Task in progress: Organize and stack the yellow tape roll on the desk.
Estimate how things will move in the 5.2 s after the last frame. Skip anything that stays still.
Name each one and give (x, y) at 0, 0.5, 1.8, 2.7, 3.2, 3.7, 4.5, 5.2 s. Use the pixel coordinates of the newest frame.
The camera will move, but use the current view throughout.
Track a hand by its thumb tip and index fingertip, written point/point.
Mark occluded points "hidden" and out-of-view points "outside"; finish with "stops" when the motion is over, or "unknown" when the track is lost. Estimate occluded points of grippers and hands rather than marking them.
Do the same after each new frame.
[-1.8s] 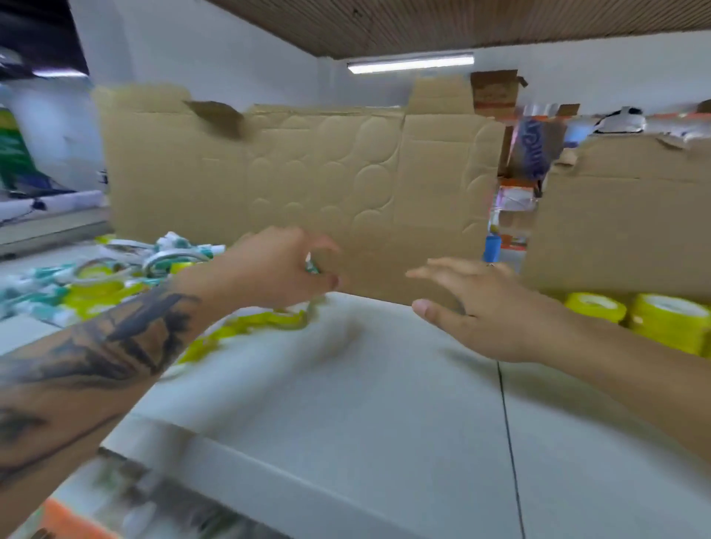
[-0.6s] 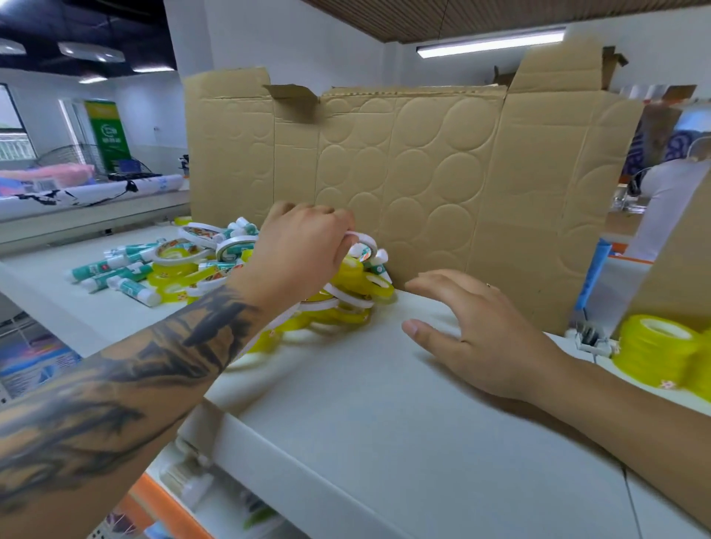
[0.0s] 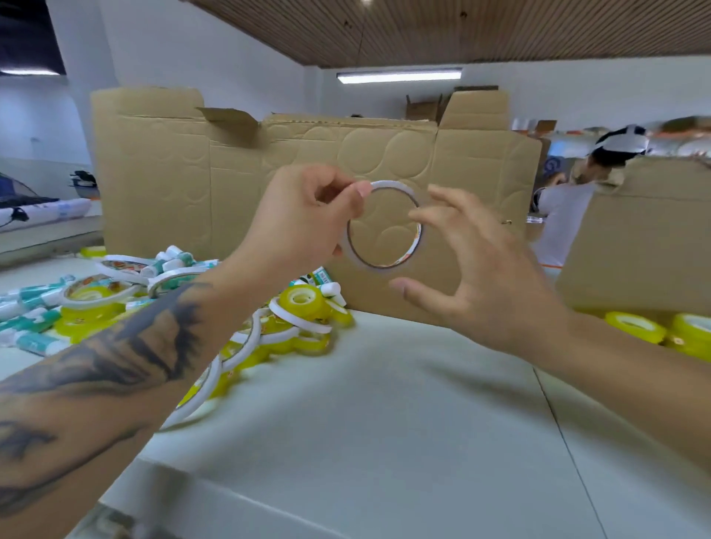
thin white tape roll: (383, 224) (616, 230) outside hidden hidden hidden outside outside
thin white tape roll: (191, 395) (191, 395) (191, 395) (191, 395) (191, 395) (190, 360) outside outside
left hand: (365, 184)/(365, 202) (560, 186)/(569, 212) outside (495, 360)/(461, 326) (221, 384)/(183, 306) (221, 400)/(204, 287) outside outside
right hand: (397, 282)/(412, 218) (609, 281)/(662, 212) outside (559, 382)/(514, 308) (251, 376)/(253, 314) (260, 374)/(258, 319) outside outside

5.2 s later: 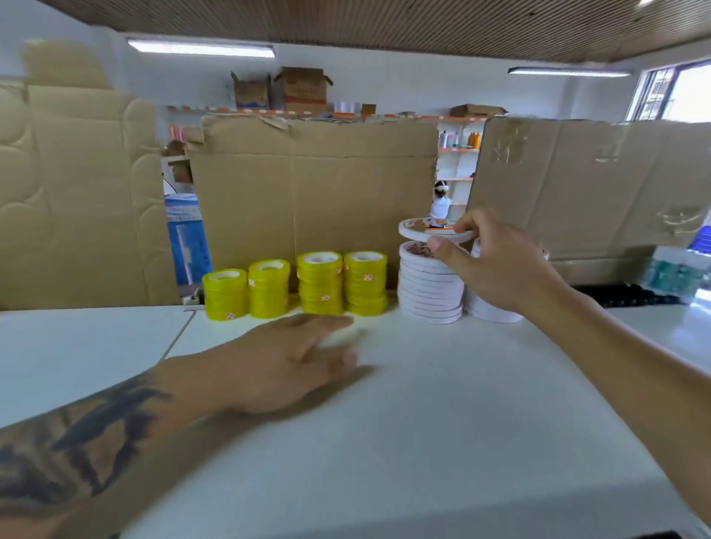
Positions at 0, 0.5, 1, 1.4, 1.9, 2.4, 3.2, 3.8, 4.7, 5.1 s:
thin white tape roll: (433, 229) (431, 243) stops
thin white tape roll: outside outside outside outside outside outside outside (384, 194) (514, 240) (497, 238)
left hand: (359, 355)/(359, 317) (349, 375)/(356, 334) (138, 307)/(176, 286) outside outside outside outside (309, 194)/(339, 188) (447, 408)/(451, 353) (376, 361)/(383, 311)
right hand: (432, 238)/(458, 235) (429, 254)/(450, 242) (236, 277)/(247, 225) outside outside outside (14, 301)/(37, 184) (383, 244)/(388, 186) (506, 249)/(519, 222) (449, 233)/(465, 179)

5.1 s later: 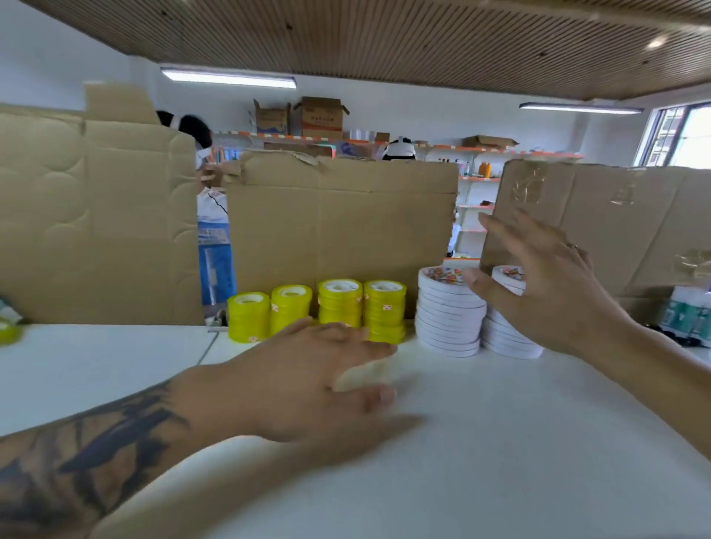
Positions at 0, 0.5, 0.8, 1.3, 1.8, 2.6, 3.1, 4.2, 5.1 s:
thin white tape roll: outside outside outside outside outside (378, 290) (450, 265) hidden hidden
left hand: (396, 394)/(400, 342) outside/(14, 351) outside outside outside (338, 362)/(343, 266) (362, 434)/(378, 371) (31, 359)/(59, 318) outside
right hand: (468, 270)/(483, 217) (52, 378)/(71, 311) outside outside outside (397, 324)/(401, 294) (462, 276)/(470, 272) (141, 342)/(160, 301) outside

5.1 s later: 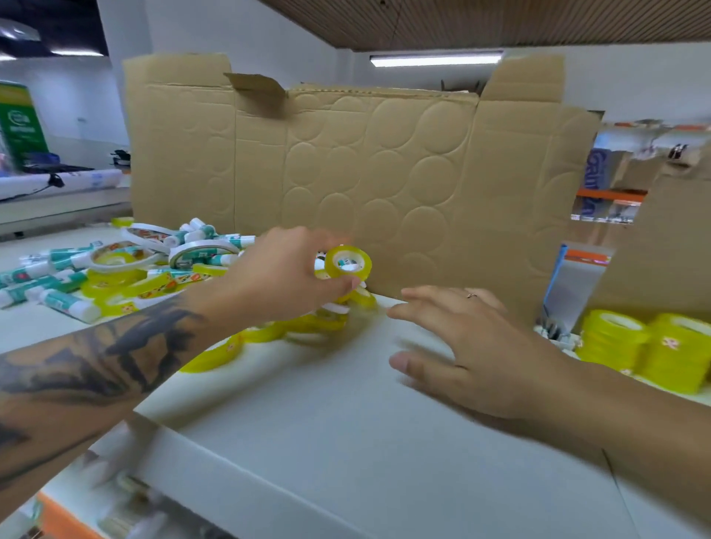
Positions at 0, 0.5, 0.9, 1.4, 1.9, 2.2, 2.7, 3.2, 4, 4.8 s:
small yellow tape roll: (348, 263) (525, 341) outside (663, 307) (632, 319) stops
yellow tape roll with white core: hidden (332, 285) (332, 285) (332, 285) (332, 285) (332, 285) (344, 283) (396, 311) (513, 355) outside
left hand: (358, 275)/(357, 239) (506, 374)/(533, 287) outside/(706, 318) (677, 489)/(641, 401) (666, 485)/(627, 398) (580, 406)/(545, 343) (360, 299)/(350, 248) (397, 342)/(419, 274) (493, 399)/(507, 291) outside
right hand: (398, 354)/(385, 309) (554, 370)/(537, 331) outside (665, 317)/(675, 312) (636, 327)/(645, 325) (623, 336)/(613, 313) (443, 402)/(419, 354) (451, 392)/(440, 349) (507, 377)/(512, 355) outside

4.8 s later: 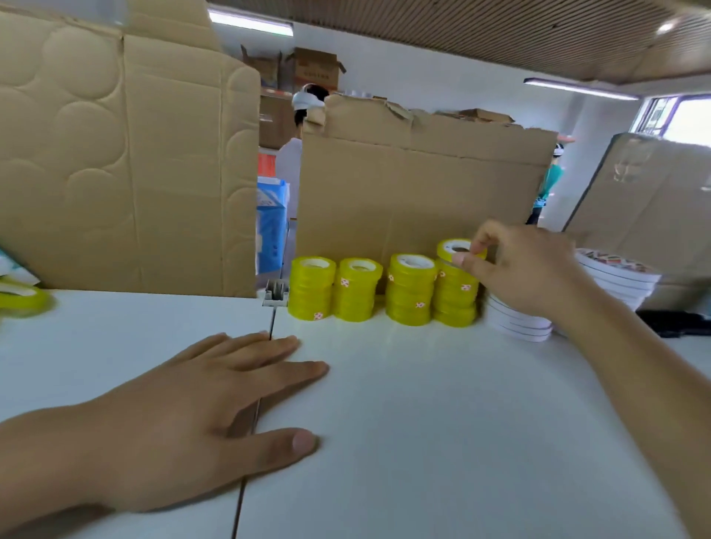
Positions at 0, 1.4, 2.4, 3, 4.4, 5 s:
yellow tape roll with white core: (461, 250) hidden hidden (437, 260) stops
small yellow tape roll: (20, 298) (13, 294) (83, 328) (236, 257) (356, 261) (356, 261)
left hand: (306, 453)/(336, 358) (23, 295)/(6, 281) (74, 362)/(75, 311) (157, 358)/(184, 295) (105, 289)/(88, 258) outside
right hand: (452, 249)/(480, 255) (56, 413)/(73, 361) (97, 351)/(119, 317) (241, 280)/(255, 265) (196, 335)/(212, 310) (23, 376)/(42, 328)

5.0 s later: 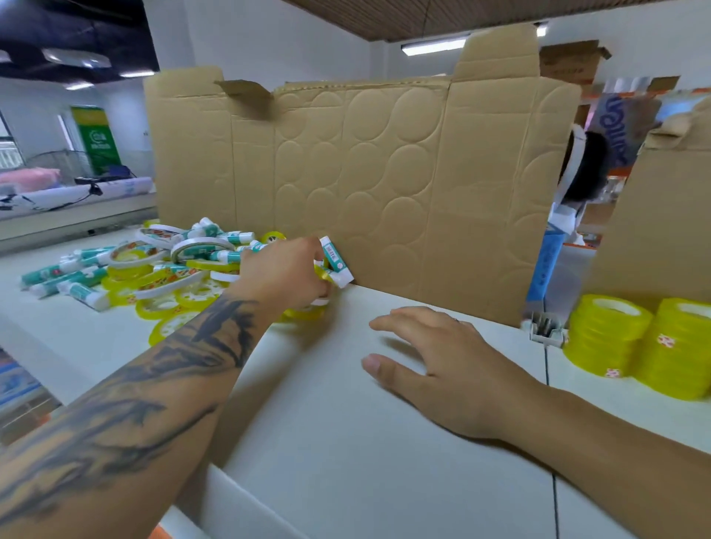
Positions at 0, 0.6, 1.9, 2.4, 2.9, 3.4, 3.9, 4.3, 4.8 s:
small yellow tape roll: (321, 272) (381, 275) (621, 297) (619, 299) (619, 299) (619, 299) (619, 299) hidden hidden
thin white tape roll: (289, 282) (289, 282) (289, 282) (289, 282) (294, 285) (299, 288) (308, 270) (575, 301) hidden
left hand: (330, 284)/(320, 255) (375, 295)/(371, 264) (530, 415)/(534, 355) (529, 414)/(532, 356) (387, 289)/(372, 269) (329, 301)/(307, 273) (329, 292)/(296, 280) (527, 326)/(487, 302) outside
right hand: (369, 356)/(368, 319) (402, 308)/(407, 292) (618, 298)/(636, 308) (623, 309)/(635, 317) (455, 331)/(461, 307) (384, 341)/(384, 316) (388, 336)/(388, 305) (583, 345)/(565, 279) unknown

